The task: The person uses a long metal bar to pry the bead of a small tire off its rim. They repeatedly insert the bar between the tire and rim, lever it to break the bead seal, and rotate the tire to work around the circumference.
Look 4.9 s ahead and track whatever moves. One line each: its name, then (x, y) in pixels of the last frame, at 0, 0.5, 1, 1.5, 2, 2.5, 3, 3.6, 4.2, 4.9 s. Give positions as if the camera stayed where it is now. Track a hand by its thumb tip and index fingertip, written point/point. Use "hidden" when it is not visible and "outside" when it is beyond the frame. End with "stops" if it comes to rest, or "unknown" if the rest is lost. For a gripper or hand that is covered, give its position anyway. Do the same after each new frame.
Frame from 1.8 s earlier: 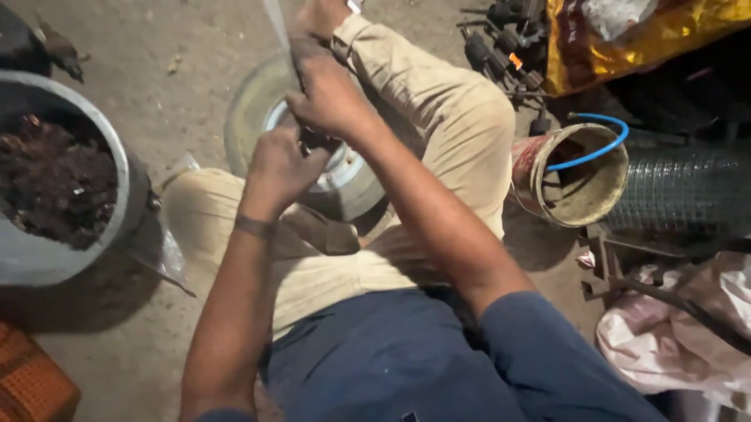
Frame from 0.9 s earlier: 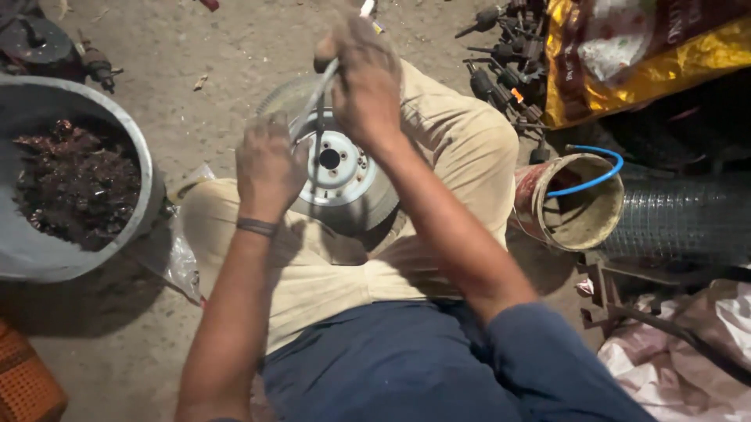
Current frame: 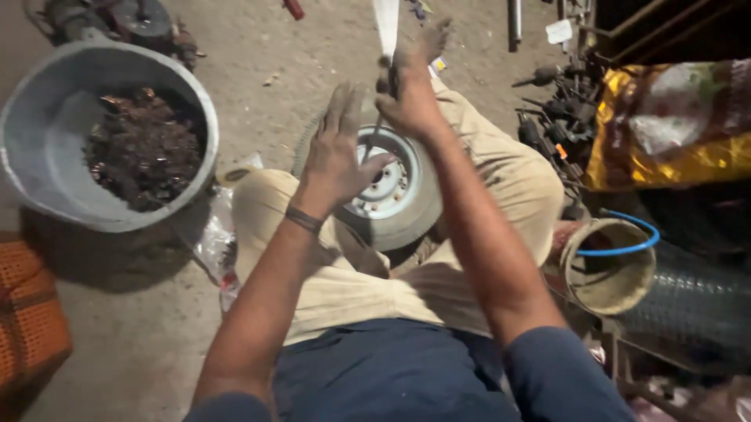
long metal T-handle bar wrench: (388, 64) (409, 102) (404, 97) (408, 115) (398, 101) (397, 86) (395, 79) (389, 111) (417, 124) (414, 121)
left hand: (386, 159)/(352, 85) (396, 174)/(369, 95) (369, 132)/(358, 111) (392, 160)/(359, 100) (379, 142)/(361, 119) (390, 160)/(363, 88) (438, 135)/(416, 104) (408, 94)/(402, 109) (418, 133)/(418, 127) (421, 141)/(422, 131)
right hand: (376, 98)/(382, 63) (387, 117)/(410, 72) (407, 106)/(441, 87) (416, 110)/(427, 87) (413, 109)/(399, 81) (387, 97)/(386, 100) (354, 97)/(376, 56) (352, 215)/(353, 202) (334, 195)/(329, 184) (351, 215)/(357, 197)

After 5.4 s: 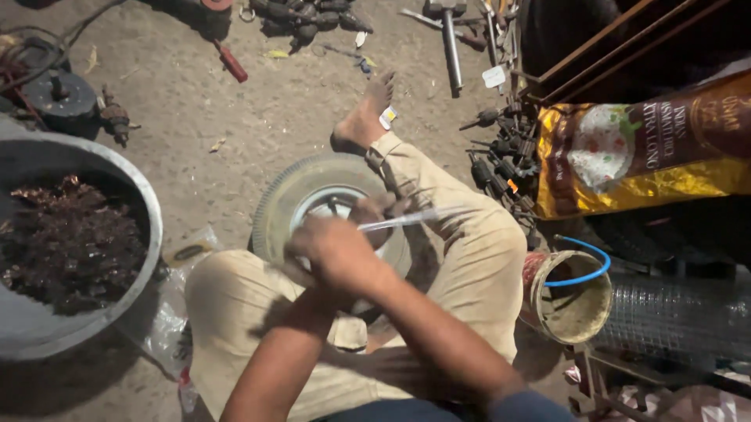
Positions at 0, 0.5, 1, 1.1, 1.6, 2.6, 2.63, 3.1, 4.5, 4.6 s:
long metal T-handle bar wrench: (381, 224) (381, 224) (423, 211) (424, 213) (372, 191) (348, 159) (349, 156) (347, 157) (298, 207) (297, 215)
left hand: (394, 212)/(389, 212) (401, 220)/(397, 214) (400, 208)/(391, 214) (397, 209)/(388, 219) (355, 192)/(354, 203) (312, 137)/(291, 145) (312, 135)/(292, 144) (314, 122)/(297, 130) (269, 178)/(261, 176) (255, 172)/(243, 183)
right hand: (304, 265)/(299, 249) (383, 232)/(384, 208) (416, 247)/(405, 231) (416, 248)/(406, 232) (363, 219)/(368, 208) (369, 150)/(380, 155) (371, 152)/(381, 155) (360, 186)/(378, 178) (319, 221)/(309, 202) (320, 214)/(315, 203)

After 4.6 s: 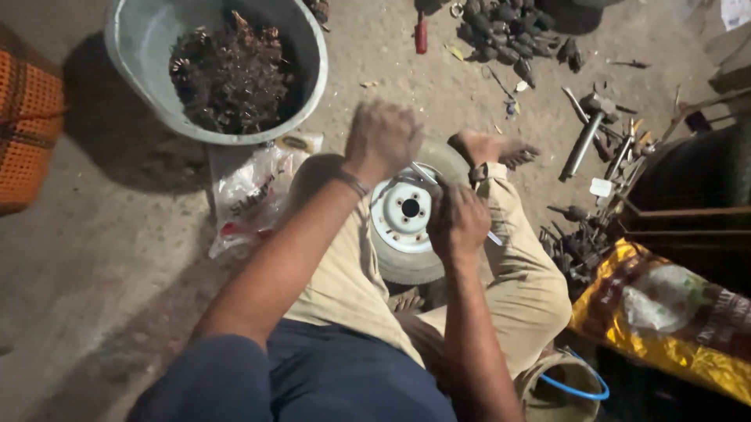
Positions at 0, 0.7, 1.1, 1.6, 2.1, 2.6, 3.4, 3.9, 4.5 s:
long metal T-handle bar wrench: (425, 176) (450, 144) (459, 167) (456, 156) (462, 168) (471, 151) (440, 161) (469, 168) (460, 163)
left hand: (426, 122)/(406, 124) (464, 178)/(474, 165) (435, 177)/(430, 169) (470, 154)/(473, 141) (446, 208)/(441, 172) (479, 163)/(478, 142) (456, 233)/(439, 220) (442, 187)/(436, 168) (490, 154)/(490, 132)
right hand: (440, 187)/(444, 176) (452, 159)/(450, 131) (480, 126)/(473, 124) (437, 180)/(436, 158) (486, 125)/(498, 110) (461, 163)/(462, 146) (425, 183)/(432, 141) (503, 123)/(508, 106) (437, 175)/(439, 162)

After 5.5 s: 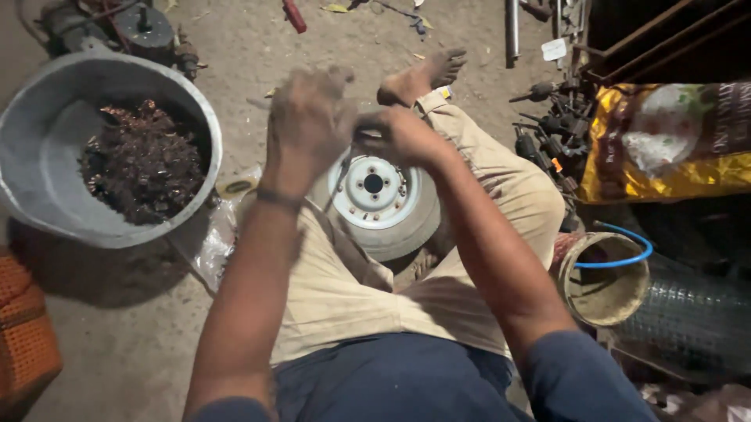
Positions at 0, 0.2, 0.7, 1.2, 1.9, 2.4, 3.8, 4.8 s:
long metal T-handle bar wrench: (352, 131) (349, 143) (374, 130) (360, 129) (351, 141) (392, 129) (352, 133) (385, 153)
left hand: (354, 108)/(345, 84) (330, 86)/(313, 93) (356, 196)/(340, 170) (342, 85)/(330, 88) (361, 143)/(353, 123) (396, 161)/(378, 149) (366, 122)/(361, 132) (397, 143)/(401, 136)
right hand: (360, 150)/(355, 136) (362, 160)/(364, 131) (349, 140)/(389, 95) (359, 164)/(367, 123) (344, 150)/(331, 128) (383, 60)/(383, 38) (388, 158)/(405, 162) (301, 227)/(301, 211)

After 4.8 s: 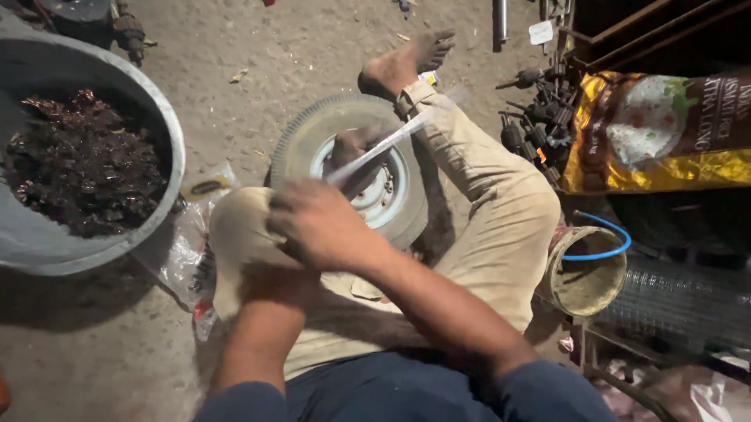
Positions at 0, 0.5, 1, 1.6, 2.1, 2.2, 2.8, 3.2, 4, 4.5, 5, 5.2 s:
long metal T-handle bar wrench: (375, 152) (390, 164) (374, 135) (385, 181) (366, 127) (358, 134) (369, 149) (368, 142) (335, 171) (303, 185) (308, 190) (314, 193)
left hand: (386, 139)/(389, 130) (407, 167)/(410, 158) (393, 137)/(389, 139) (401, 157)/(395, 160) (386, 136)/(382, 130) (368, 134)/(367, 128) (388, 143)/(384, 143) (381, 149)/(380, 143) (354, 134)/(340, 151) (331, 128)/(325, 152) (339, 136)/(332, 161) (349, 141)/(342, 159)
right hand: (287, 240)/(285, 224) (310, 135)/(316, 104) (395, 145)/(399, 142) (321, 235)/(299, 216) (374, 152)/(390, 155) (415, 138)/(423, 149) (440, 144)/(440, 160) (352, 181)/(362, 142) (462, 174)/(448, 186) (433, 163)/(423, 182) (427, 164)/(418, 182) (426, 163)/(418, 183)

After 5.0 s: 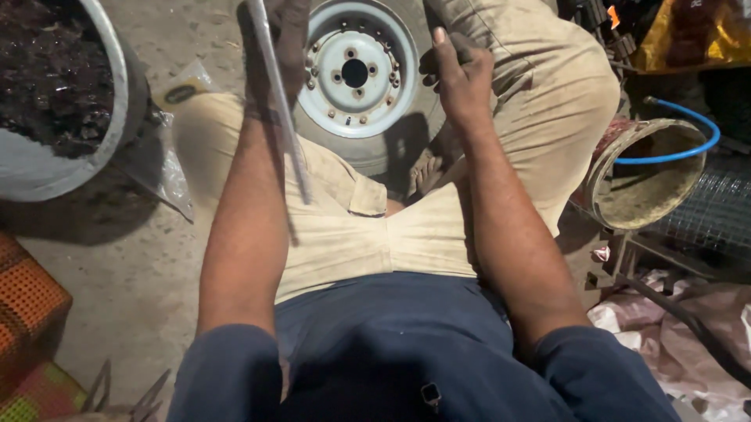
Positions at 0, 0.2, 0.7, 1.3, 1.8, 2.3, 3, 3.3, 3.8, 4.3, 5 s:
long metal T-handle bar wrench: (277, 82) (285, 85) (311, 77) (306, 35) (317, 60) (330, 47) (362, 57) (352, 74) (335, 77) (395, 95) (321, 82)
left hand: outside/(304, 38) (318, 1)/(319, 34) (329, 18)/(333, 33) (286, 57)/(286, 36) outside outside outside (338, 119)/(306, 117) (335, 135)/(304, 133) (365, 131)/(357, 81) (341, 60)/(337, 77)
right hand: (440, 33)/(429, 62) (438, 31)/(430, 63) (418, 40)/(416, 62) (341, 111)/(324, 23) (344, 153)/(362, 111) (378, 120)/(375, 100) (425, 127)/(436, 104) outside (283, 45)/(293, 29) (388, 6)/outside (399, 99)/(440, 112)

